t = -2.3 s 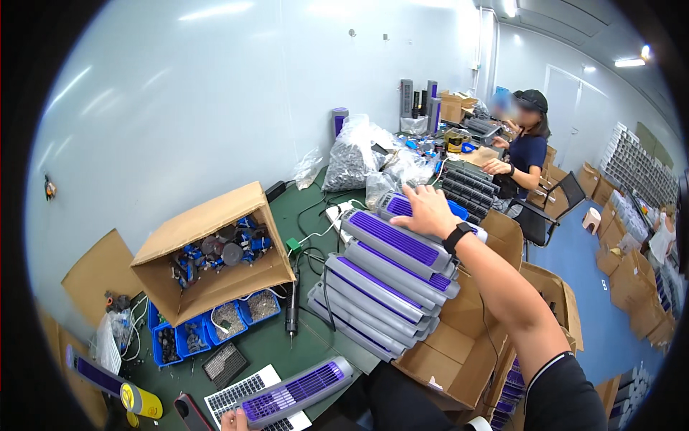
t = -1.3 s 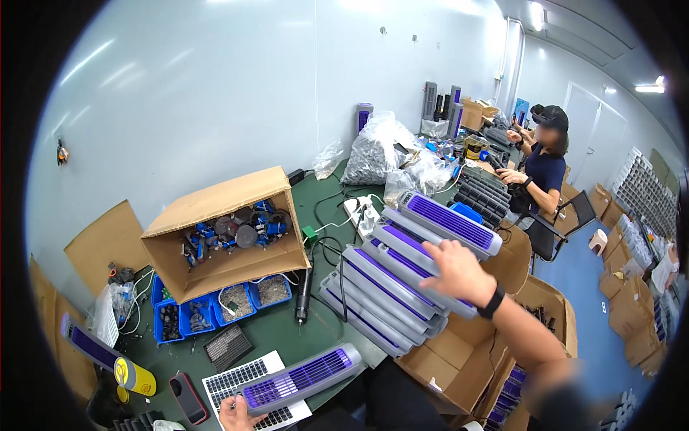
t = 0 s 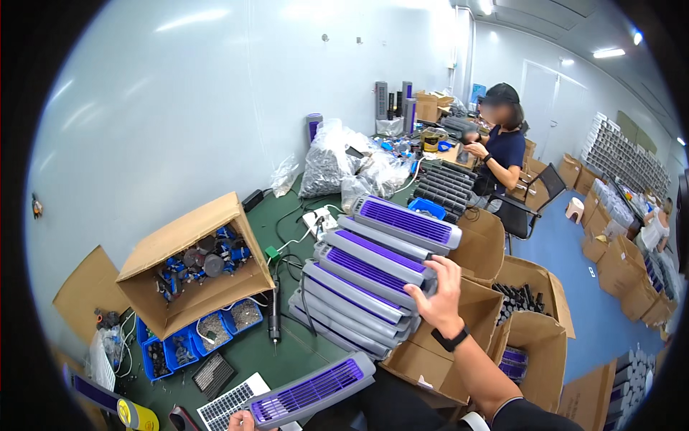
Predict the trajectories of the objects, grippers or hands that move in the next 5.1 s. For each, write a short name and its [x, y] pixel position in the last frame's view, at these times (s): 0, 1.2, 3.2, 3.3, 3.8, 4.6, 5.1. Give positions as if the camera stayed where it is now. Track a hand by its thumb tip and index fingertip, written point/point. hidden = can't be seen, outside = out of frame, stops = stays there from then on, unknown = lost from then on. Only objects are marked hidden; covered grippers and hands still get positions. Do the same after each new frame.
grey and purple fan housing: [310, 392] [360, 279] [371, 270] stops
white sheet of black stickers: [245, 409] [242, 422] [280, 422] [279, 429] [261, 421] stops
left hand: [244, 414]/[249, 411] outside/[264, 420] [280, 414]/[271, 404] [275, 414]/[265, 403] [254, 406]/[249, 393] [245, 392]/[249, 393] [246, 384]/[246, 379]
right hand: [404, 286]/[428, 264] [375, 315]/[384, 280] [287, 421]/[283, 398] [285, 420]/[282, 401] [276, 407]/[275, 403] [256, 400]/[255, 401] [255, 392]/[260, 396]

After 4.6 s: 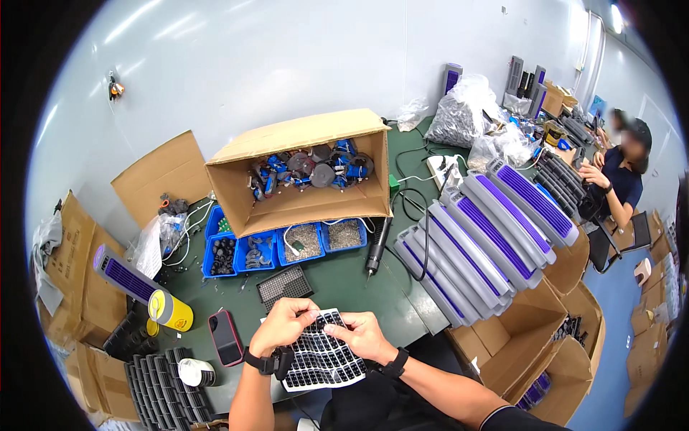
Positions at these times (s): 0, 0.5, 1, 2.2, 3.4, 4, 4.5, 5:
white sheet of black stickers: [321, 352] [323, 350] [316, 354] hidden hidden [296, 355] stops
nested grey and purple fan housings: hidden hidden hidden [493, 421] [480, 422] [555, 406] [494, 359] [366, 328]
grey and purple fan housing: hidden hidden hidden hidden hidden hidden [463, 373] [365, 339]
left hand: [317, 314]/[318, 316] [325, 307]/[326, 301] [325, 314]/[328, 311] [503, 426]/[512, 419] [497, 415]/[509, 405] [481, 377]/[489, 357] [278, 361]/[281, 325] [275, 318]/[257, 303]
right hand: [325, 326]/[322, 326] [324, 316]/[327, 322] [328, 303]/[328, 316] [519, 416]/[523, 416] [459, 427]/[464, 416] [535, 422]/[551, 407] [458, 363]/[454, 338] [343, 342]/[337, 321]

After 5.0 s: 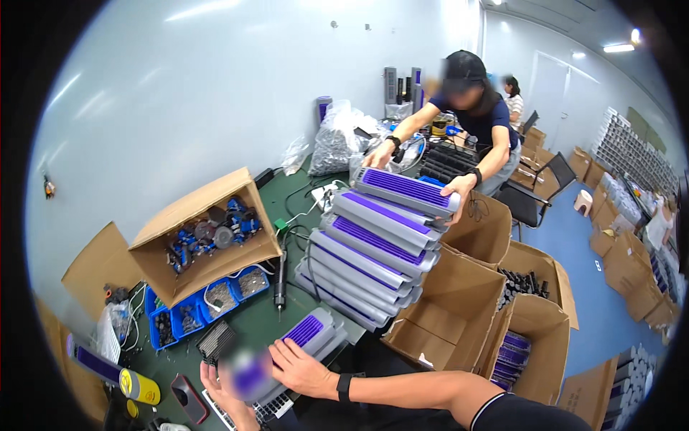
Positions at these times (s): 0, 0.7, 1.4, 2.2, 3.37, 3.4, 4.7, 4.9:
grey and purple fan housing: [296, 366] [299, 366] [295, 362] [299, 360] [285, 364] stops
left hand: [220, 370]/[203, 362] [245, 392]/[206, 389] [265, 391]/[212, 379] [238, 379]/[235, 379] [248, 387]/[244, 385] [251, 389]/[248, 387] [248, 385]/[244, 376] [246, 385]/[236, 369]
right hand: [278, 374]/[265, 356] [298, 384]/[269, 346] [301, 370]/[269, 339] [316, 361]/[282, 335] stops

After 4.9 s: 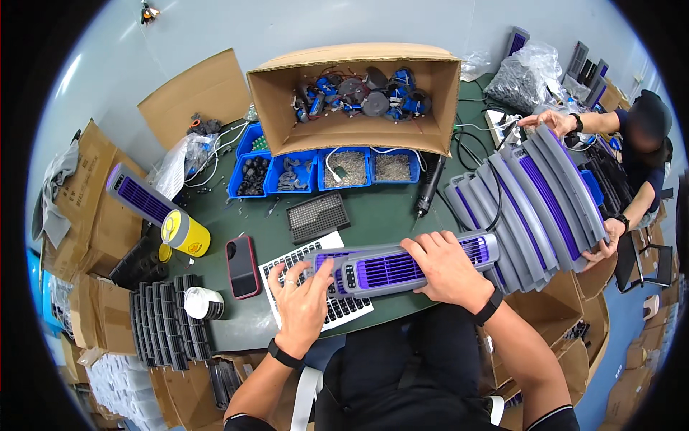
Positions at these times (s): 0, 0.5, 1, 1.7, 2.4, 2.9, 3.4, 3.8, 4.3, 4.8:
nested grey and purple fan housings: [420, 264] [414, 265] [415, 265] [415, 265] [413, 262] [402, 255] [397, 257] [594, 141] [601, 172] [581, 175]
grey and purple fan housing: [390, 273] [383, 266] [383, 269] [384, 269] [390, 266] [390, 266] [391, 273] [359, 254] [378, 262] [389, 266]
left hand: [326, 281]/[328, 261] [298, 263]/[313, 228] [305, 266]/[323, 237] [308, 263]/[304, 266] [341, 267]/[291, 249] [299, 258]/[320, 258] [292, 262]/[310, 254] [283, 261]/[293, 254] [265, 267]/[284, 262] [257, 276]/[276, 275]

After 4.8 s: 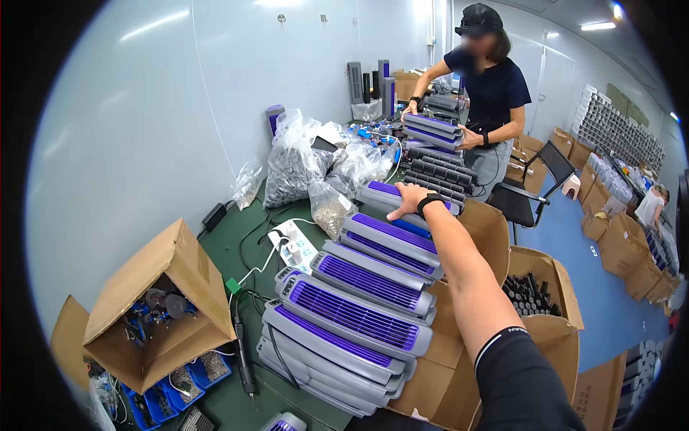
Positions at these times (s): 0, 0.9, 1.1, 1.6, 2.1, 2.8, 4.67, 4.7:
grey and purple fan housing: [280, 427] outside [378, 202] [419, 183] [421, 180] [366, 244] hidden hidden
right hand: [390, 222]/[397, 187] [385, 414]/[319, 394] [417, 236]/[406, 189] [426, 198]/[432, 178] [434, 183]/[440, 166] outside outside outside

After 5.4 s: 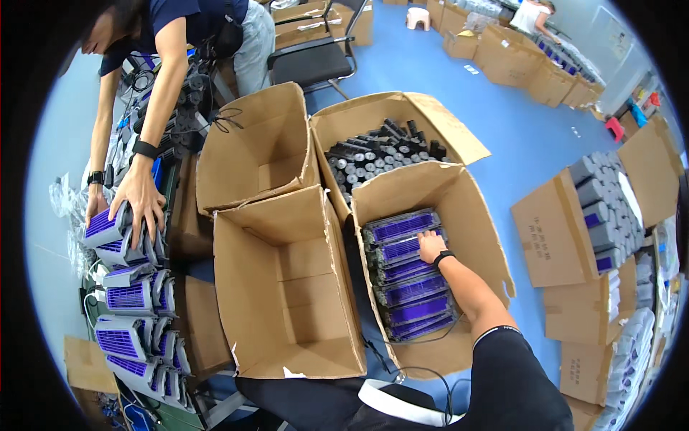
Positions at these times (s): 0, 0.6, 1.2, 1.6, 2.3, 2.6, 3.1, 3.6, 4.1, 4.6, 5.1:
bunch of grey and purple fan housings: [403, 227] [403, 234] [409, 250] [416, 251] [416, 257] [416, 257] hidden hidden hidden hidden hidden
stack of grey and purple fan housings: [411, 288] [411, 288] [411, 288] [411, 288] [426, 283] [429, 288] [429, 299] [149, 379] outside outside outside
right hand: [419, 251]/[421, 236] [402, 244]/[396, 224] [404, 261]/[400, 240] [420, 256]/[412, 241] [430, 280]/[414, 263] [433, 293]/[421, 273] [437, 298]/[429, 275] [251, 354]/[163, 264] outside outside [191, 391]/[178, 384]

